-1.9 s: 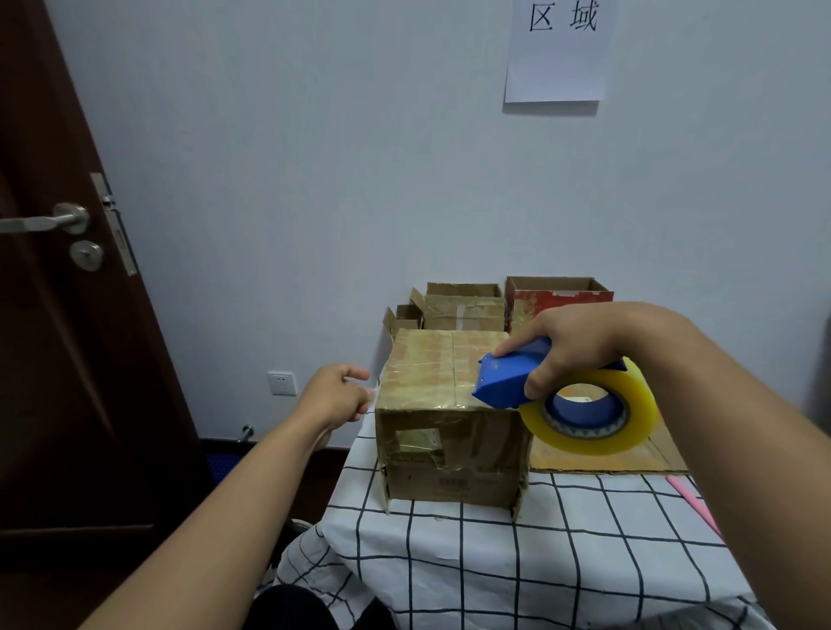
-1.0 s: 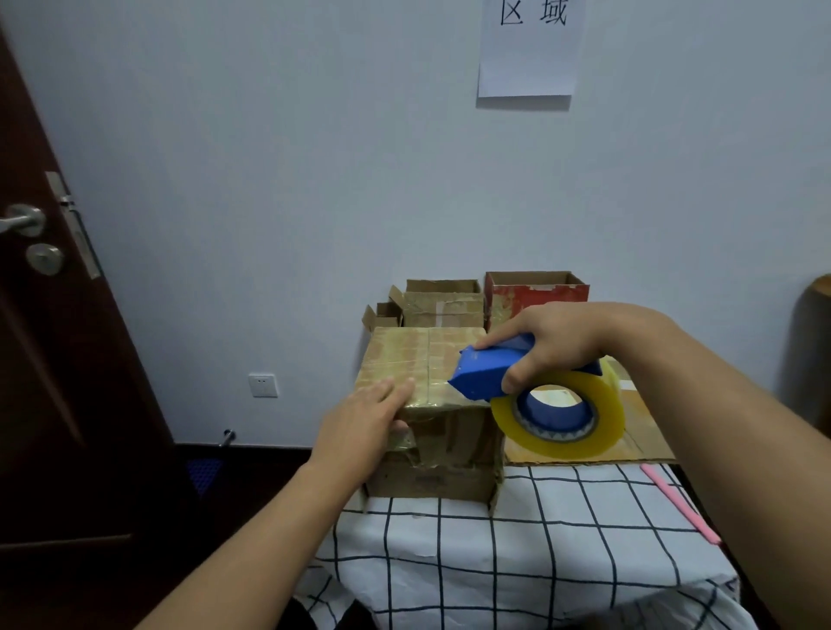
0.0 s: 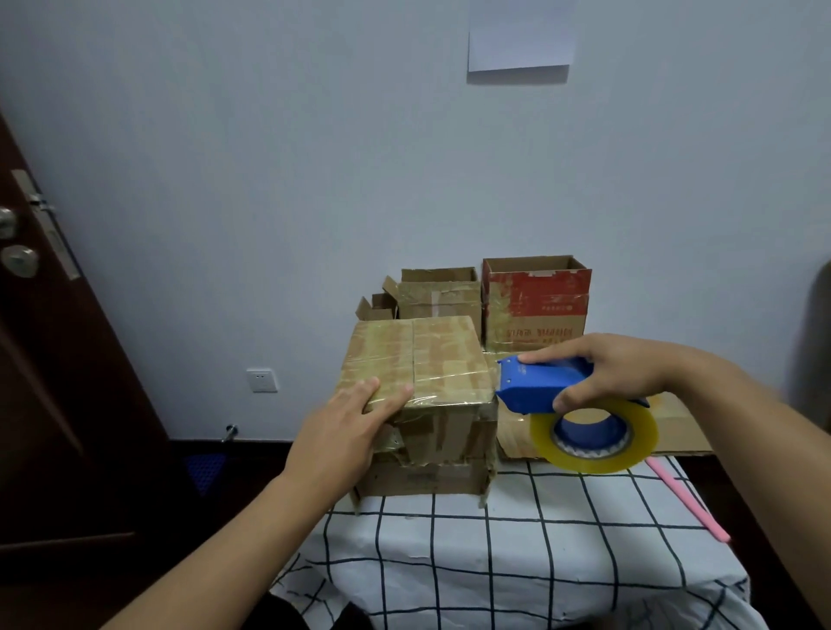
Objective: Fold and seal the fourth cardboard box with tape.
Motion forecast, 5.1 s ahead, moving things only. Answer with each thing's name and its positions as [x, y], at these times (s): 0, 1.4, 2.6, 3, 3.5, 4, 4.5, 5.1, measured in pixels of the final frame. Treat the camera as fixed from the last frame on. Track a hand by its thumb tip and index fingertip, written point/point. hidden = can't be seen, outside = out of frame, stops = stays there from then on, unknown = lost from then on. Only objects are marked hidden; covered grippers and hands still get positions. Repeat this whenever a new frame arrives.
blue tape dispenser with yellow tape roll: [579, 410] [589, 448] [558, 453] [568, 472] [562, 475] [569, 518] stops
left hand: [369, 443]/[401, 395] [446, 433]/[459, 388] [466, 431]/[470, 385] [470, 429]/[480, 381] [493, 431]/[466, 387] [493, 436]/[469, 387] [469, 447]/[456, 375] [385, 441]/[375, 400]
right hand: [546, 405]/[512, 355] [569, 443]/[537, 385] [533, 436]/[550, 384] [546, 460]/[561, 420] [562, 466]/[555, 428] [558, 550]/[551, 479] [517, 434]/[519, 403] [422, 439]/[421, 384]

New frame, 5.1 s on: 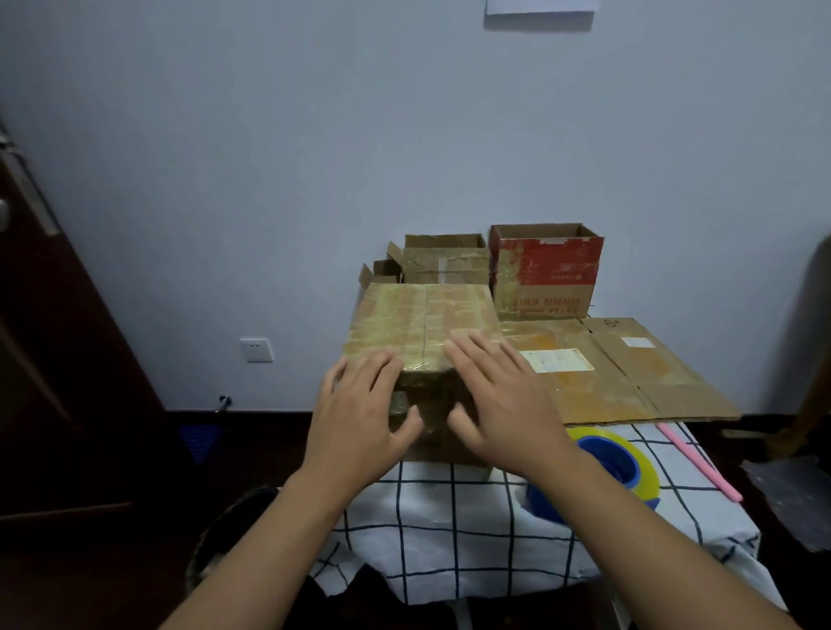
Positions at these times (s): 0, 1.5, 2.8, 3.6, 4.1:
left hand: [414, 406]/[400, 364] [343, 381]/[337, 372] [362, 371]/[347, 351] [399, 373]/[383, 362] [419, 372]/[378, 368]
right hand: [453, 404]/[449, 348] [396, 398]/[397, 359] [391, 381]/[406, 373] [421, 374]/[430, 359] [440, 379]/[437, 354]

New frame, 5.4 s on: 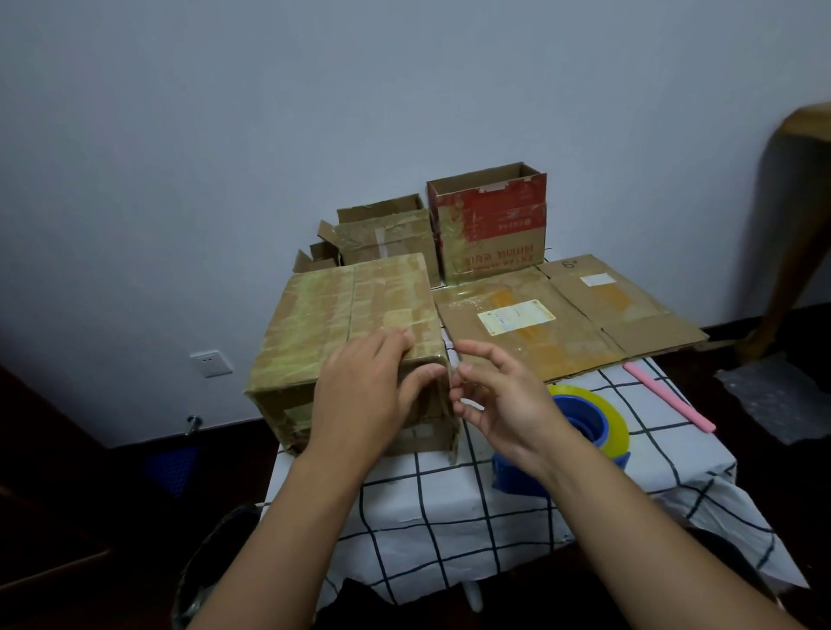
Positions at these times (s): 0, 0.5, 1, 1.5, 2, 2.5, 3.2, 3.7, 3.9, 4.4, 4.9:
taped brown cardboard box with black print: [356, 361] [356, 361] [356, 361] [356, 361] [356, 361] [356, 361] [348, 370] [345, 346] [347, 358] [342, 373] [338, 325]
left hand: [439, 364]/[409, 344] [447, 368]/[411, 348] [453, 363]/[409, 354] [440, 360]/[412, 348] [422, 361]/[410, 343] [423, 363]/[414, 342] [315, 392]/[329, 354] [237, 335]/[207, 313] [232, 320]/[241, 315] [342, 383]/[285, 379] [279, 336]/[253, 311]
right hand: [455, 369]/[449, 348] [461, 363]/[462, 351] [446, 367]/[438, 363] [431, 406]/[446, 356] [451, 366]/[438, 363] [447, 377]/[451, 386] [419, 254]/[456, 246] [419, 265]/[430, 297] [401, 348]/[428, 373] [457, 243]/[457, 250] [417, 297]/[426, 316]

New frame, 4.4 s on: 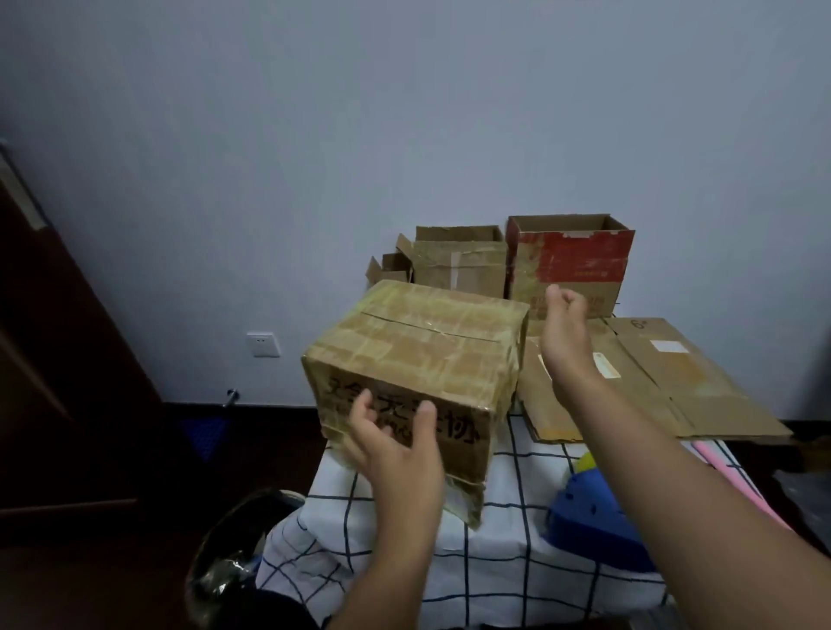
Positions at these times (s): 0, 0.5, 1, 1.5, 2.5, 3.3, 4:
blue tape dispenser with yellow tape roll: [610, 514] [610, 514] [610, 514] [610, 514] [638, 469] [493, 299] [460, 302]
taped brown cardboard box with black print: [418, 387] [430, 341] [430, 397] [434, 394] stops
left hand: [425, 398]/[371, 381] [387, 341]/[359, 312] [381, 394]/[355, 348] [388, 395]/[361, 357] [489, 398]/[479, 373] [362, 274]/[407, 273] [384, 302]/[407, 313]
right hand: [554, 285]/[547, 291] [518, 331]/[519, 351] [505, 405]/[512, 363] [512, 406]/[518, 361] [649, 531]/[658, 485] [512, 373]/[512, 310] [473, 370]/[475, 309]

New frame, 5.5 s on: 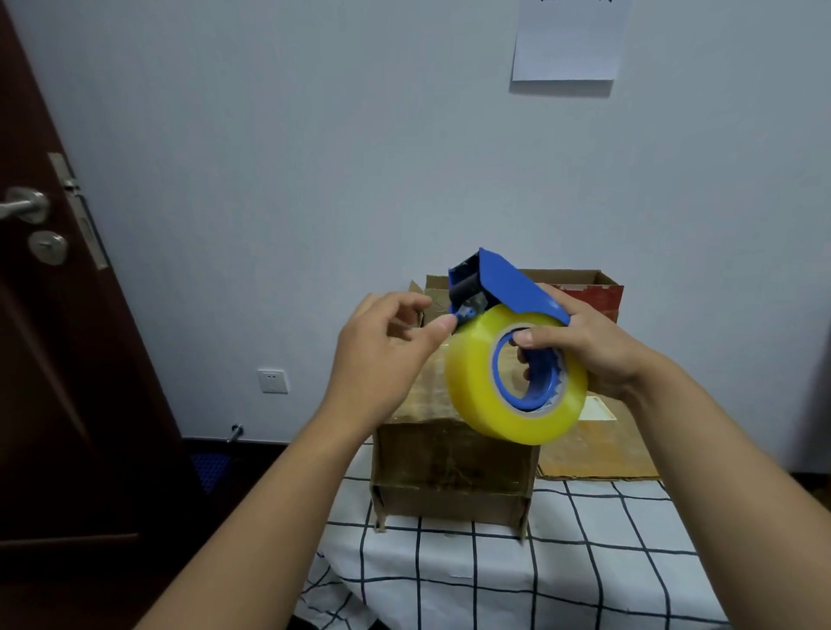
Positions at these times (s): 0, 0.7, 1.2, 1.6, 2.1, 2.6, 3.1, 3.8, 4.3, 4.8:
blue tape dispenser with yellow tape roll: [514, 351] [501, 365] [510, 373] [509, 374] [505, 375] [504, 375] [498, 339] [478, 347] [473, 347] [494, 345]
left hand: [443, 317]/[432, 305] [447, 317]/[450, 330] [426, 323]/[424, 334] [447, 362]/[445, 323] [441, 336]/[444, 329] [435, 343]/[439, 334] [426, 324]/[426, 306] [414, 357]/[430, 328] [400, 334]/[407, 329] [402, 321]/[410, 326]
right hand: [515, 340]/[500, 299] [495, 349]/[487, 308] [503, 353]/[485, 315] [503, 356]/[482, 324] [501, 358]/[482, 330] [496, 357]/[473, 323] [485, 328]/[476, 286] [466, 334]/[462, 292] [463, 336]/[453, 294] [485, 326]/[473, 321]

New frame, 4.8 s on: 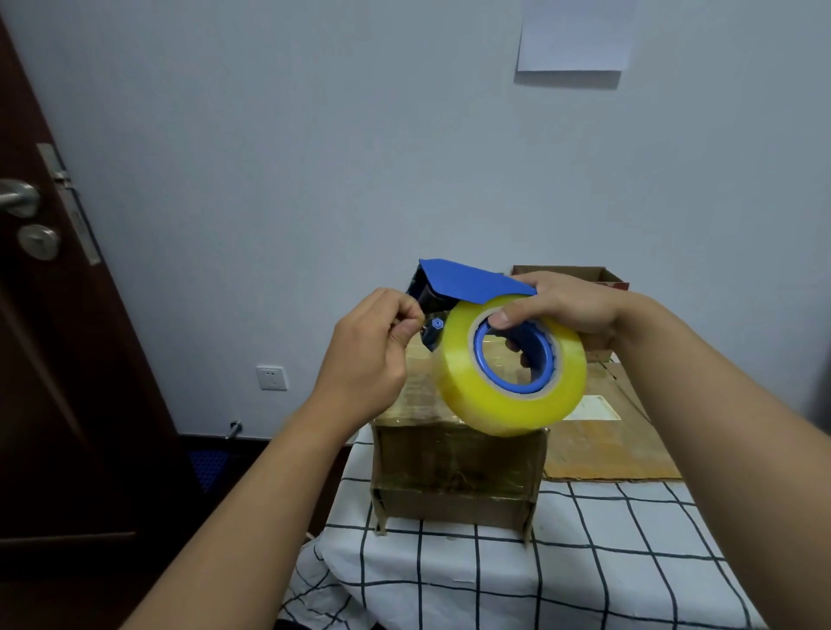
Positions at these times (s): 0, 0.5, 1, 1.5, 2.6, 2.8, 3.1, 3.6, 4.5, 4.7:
blue tape dispenser with yellow tape roll: [504, 347] [518, 354] [510, 357] [502, 343] [513, 360] [540, 388] [559, 401] [555, 352] [592, 395] [599, 398]
left hand: [405, 321]/[414, 326] [405, 328]/[414, 325] [402, 324]/[411, 333] [361, 309]/[375, 315] [395, 313]/[392, 323] [348, 314]/[341, 326] [354, 319]/[358, 320] [356, 306]/[363, 320] [337, 363]/[340, 366] [345, 384]/[351, 389]
right hand: [493, 326]/[479, 320] [501, 330]/[484, 321] [492, 333]/[478, 317] [485, 321]/[469, 265] [496, 308]/[472, 286] [529, 338]/[493, 311] [545, 347]/[514, 313] [536, 324]/[518, 269] [566, 369]/[539, 322] [566, 378]/[540, 331]

